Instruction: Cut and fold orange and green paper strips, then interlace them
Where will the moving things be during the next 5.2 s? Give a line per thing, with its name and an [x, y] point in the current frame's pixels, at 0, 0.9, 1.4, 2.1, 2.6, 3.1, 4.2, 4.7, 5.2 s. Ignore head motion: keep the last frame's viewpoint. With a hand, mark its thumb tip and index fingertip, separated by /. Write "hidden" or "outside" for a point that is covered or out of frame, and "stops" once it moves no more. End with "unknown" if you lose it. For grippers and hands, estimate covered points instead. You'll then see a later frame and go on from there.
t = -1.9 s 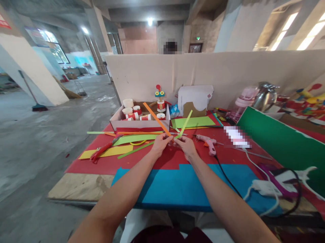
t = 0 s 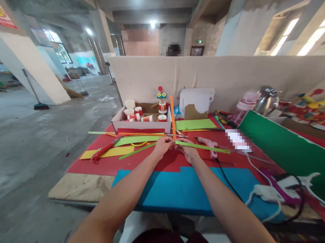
interlaced orange and green paper strips: [175, 140] [175, 139] [176, 139] [187, 135] [174, 143] [175, 143] [176, 138] stops
left hand: [176, 142]/[173, 143] [176, 139]/[173, 141] [176, 139]/[173, 141] [168, 131]/[167, 132] [174, 134]/[172, 141] [174, 134]/[171, 142] [176, 138]/[172, 141] stops
right hand: [175, 141]/[176, 141] [176, 137]/[175, 139] [175, 138]/[175, 140] [186, 133]/[189, 135] [173, 142]/[174, 144] [174, 142]/[175, 143] [175, 139]/[175, 139] stops

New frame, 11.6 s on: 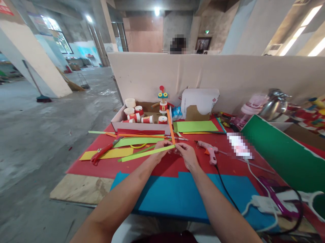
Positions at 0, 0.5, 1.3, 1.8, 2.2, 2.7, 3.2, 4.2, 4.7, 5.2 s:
interlaced orange and green paper strips: [174, 145] [175, 143] [176, 144] [172, 150] [168, 153] [174, 144] [175, 145] [173, 144] [173, 146] [176, 143]
left hand: [176, 146]/[173, 148] [177, 144]/[173, 146] [177, 146]/[174, 149] [173, 151]/[170, 152] [169, 155]/[166, 154] [177, 145]/[174, 148] [175, 142]/[171, 147] [175, 145]/[171, 147] [175, 146]/[172, 147] [177, 146]/[175, 145]
right hand: [174, 144]/[174, 145] [176, 143]/[175, 144] [176, 143]/[177, 146] [193, 136]/[194, 142] [221, 133]/[216, 134] [173, 145]/[172, 146] [173, 145]/[176, 147] [175, 145]/[176, 145] [174, 145]/[175, 146] [176, 143]/[176, 143]

